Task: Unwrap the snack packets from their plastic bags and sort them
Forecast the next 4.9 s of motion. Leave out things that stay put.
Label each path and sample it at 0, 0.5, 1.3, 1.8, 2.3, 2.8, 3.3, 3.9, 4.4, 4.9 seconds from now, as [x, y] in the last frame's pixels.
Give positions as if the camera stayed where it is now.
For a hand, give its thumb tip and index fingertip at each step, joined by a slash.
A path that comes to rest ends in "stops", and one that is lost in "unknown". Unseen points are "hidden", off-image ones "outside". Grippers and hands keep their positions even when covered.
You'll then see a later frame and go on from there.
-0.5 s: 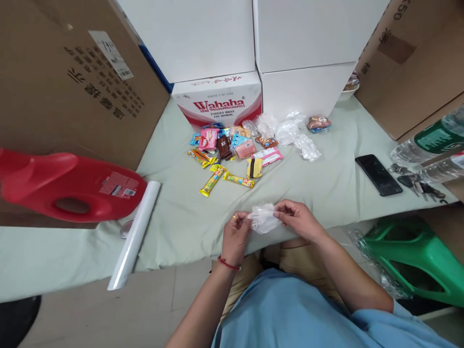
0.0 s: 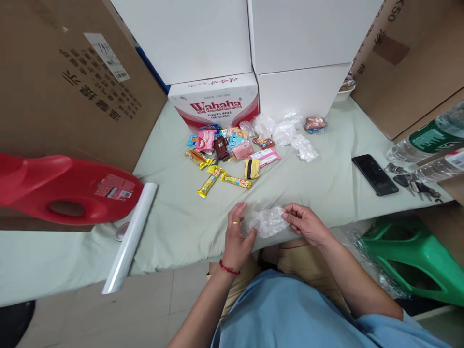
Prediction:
clear plastic sheet: [268, 221] [262, 220] [250, 209] [256, 220] [262, 221] [269, 208] [268, 204] [267, 208] [253, 203] [243, 214]
left hand: [256, 227]/[250, 208] [245, 217]/[241, 215] [229, 209]/[226, 215] [221, 210]/[219, 215] [228, 206]/[228, 212] [245, 207]/[244, 207] [240, 215]/[239, 214] [238, 206]/[237, 190] [218, 190]/[220, 196] [208, 217]/[209, 220]
right hand: [282, 213]/[284, 217] [279, 217]/[281, 219] [271, 216]/[266, 216] [292, 242]/[285, 245] [268, 205]/[269, 203] [275, 195]/[273, 196] [251, 174]/[252, 170] [259, 233]/[247, 238] [266, 239]/[254, 242] [266, 197]/[269, 188]

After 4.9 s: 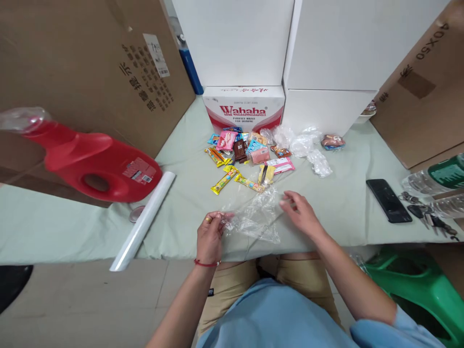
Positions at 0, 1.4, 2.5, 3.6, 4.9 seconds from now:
clear plastic sheet: [255, 217] [272, 209] [275, 219] [274, 222] [271, 217]
left hand: [223, 213]/[221, 216] [248, 222]/[248, 205] [230, 242]/[232, 215] [233, 215]/[238, 216] [243, 208]/[242, 193]
right hand: [280, 203]/[282, 195] [304, 191]/[303, 188] [248, 235]/[242, 227] [233, 243]/[227, 228] [290, 168]/[287, 168]

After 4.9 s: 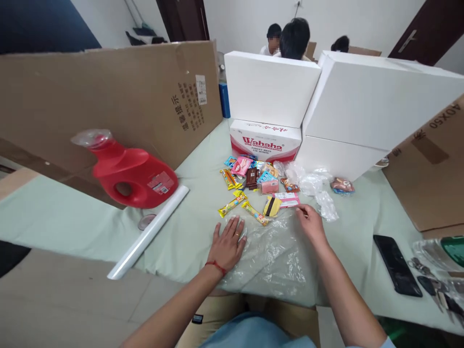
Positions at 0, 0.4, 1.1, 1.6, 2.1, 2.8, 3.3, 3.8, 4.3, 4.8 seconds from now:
salmon pink snack packet: [270, 187] [265, 204] [253, 246] [263, 250] stops
pink and white snack packet: [241, 165] [241, 165] [241, 165] [241, 165] [241, 165] [239, 172] [282, 184] [288, 188] stops
yellow packet with dark stripe: [272, 206] [272, 206] [272, 206] [272, 206] [272, 206] [272, 206] [272, 206] [272, 206] [273, 211] [313, 210]
right hand: [296, 208]/[294, 206] [271, 190]/[269, 186] [256, 251]/[253, 242] [268, 261]/[262, 243] [286, 200]/[281, 198] [243, 179]/[239, 172] [290, 174]/[293, 170] [256, 189]/[251, 182] [280, 210]/[264, 208] [309, 216]/[315, 207]

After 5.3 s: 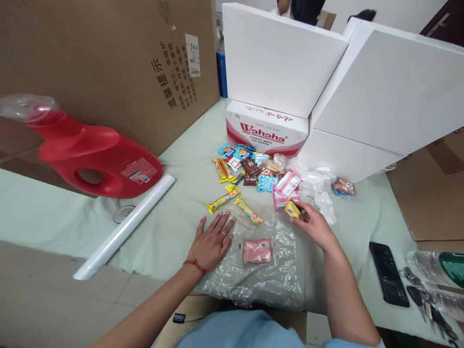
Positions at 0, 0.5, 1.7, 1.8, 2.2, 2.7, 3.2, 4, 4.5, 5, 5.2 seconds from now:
clear plastic sheet: [255, 265] [255, 265] [255, 265] [255, 265] [255, 265] [255, 265] [255, 265] [255, 265] [256, 257] [258, 244] [259, 242]
light blue snack packet: [267, 183] [266, 183] [254, 248] [251, 248] [254, 250] [276, 244] [250, 240] [255, 240] [257, 243] stops
yellow packet with dark stripe: [292, 210] [251, 188] stops
left hand: [229, 236]/[236, 220] [230, 236]/[236, 220] [232, 236]/[238, 219] [232, 236]/[238, 219] [232, 236]/[237, 219] [231, 238]/[237, 220] [232, 238]/[237, 220] [227, 238]/[232, 220] [210, 289]/[227, 273] [220, 233]/[218, 234] [215, 226]/[216, 224]
right hand: [291, 217]/[293, 201] [270, 190]/[271, 174] [253, 262]/[252, 236] [255, 262]/[250, 238] [260, 263]/[250, 241] [276, 258]/[269, 233] [252, 254]/[244, 231] [257, 257]/[255, 231] [291, 303]/[280, 300] [292, 240]/[285, 237] [289, 226]/[285, 219]

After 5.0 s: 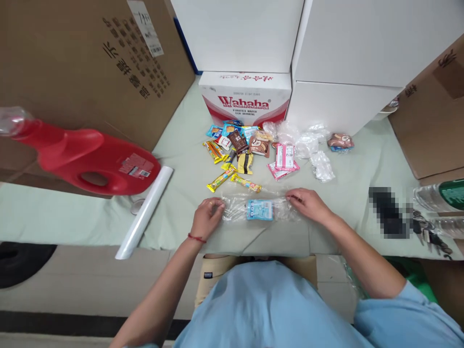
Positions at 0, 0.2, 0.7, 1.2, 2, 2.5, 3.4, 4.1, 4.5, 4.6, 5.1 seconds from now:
clear plastic sheet: [258, 209] [260, 207] [263, 208] [260, 207] [262, 207] [264, 207] [266, 211] [261, 211] [273, 208] [273, 209] [265, 210]
left hand: [222, 206]/[222, 208] [218, 202]/[218, 200] [253, 218]/[261, 208] [254, 220]/[261, 208] [253, 221]/[261, 209] [253, 220]/[256, 223] [241, 194]/[238, 184] [235, 212]/[229, 207] [258, 215]/[262, 211] [257, 218]/[262, 211] [256, 225]/[263, 210]
right hand: [290, 200]/[284, 200] [286, 189]/[283, 184] [259, 189]/[261, 183] [267, 179]/[267, 178] [254, 184]/[256, 184] [258, 217]/[253, 217] [256, 225]/[251, 225] [260, 222]/[254, 224] [261, 226]/[254, 225] [268, 231]/[259, 232] [284, 209]/[285, 208]

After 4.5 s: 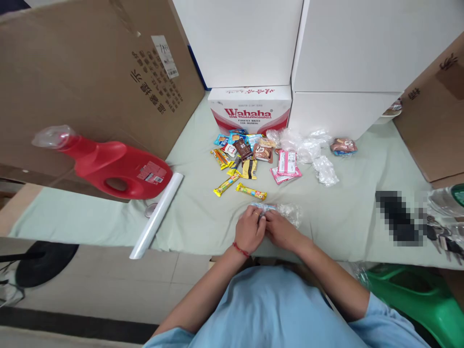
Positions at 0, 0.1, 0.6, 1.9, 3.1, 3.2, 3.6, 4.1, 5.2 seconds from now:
clear plastic sheet: [276, 211] [276, 211] [269, 214] [357, 168] hidden hidden [340, 159] stops
salmon pink snack packet: hidden hidden hidden [357, 166] hidden hidden [340, 158] stops
light blue snack packet: [264, 208] [265, 211] [264, 212] [354, 176] hidden hidden [341, 165] stops
crumpled clear plastic bag: hidden hidden [309, 149] [309, 149] [321, 155] [324, 163] [295, 210] [277, 217] [268, 222]
left hand: [262, 218]/[266, 214] [260, 221]/[266, 214] [260, 228]/[267, 214] [235, 228]/[236, 224] [234, 231]/[236, 227] [234, 229]/[236, 225] [271, 216]/[269, 214] [269, 217]/[265, 219] [252, 213]/[253, 215]
right hand: [265, 229]/[258, 229] [272, 234]/[263, 235] [287, 213]/[288, 211] [364, 170]/[370, 166] [323, 150]/[322, 150] [328, 161]/[329, 162] [295, 211]/[296, 213] [287, 214]/[287, 214] [286, 215]/[284, 216]

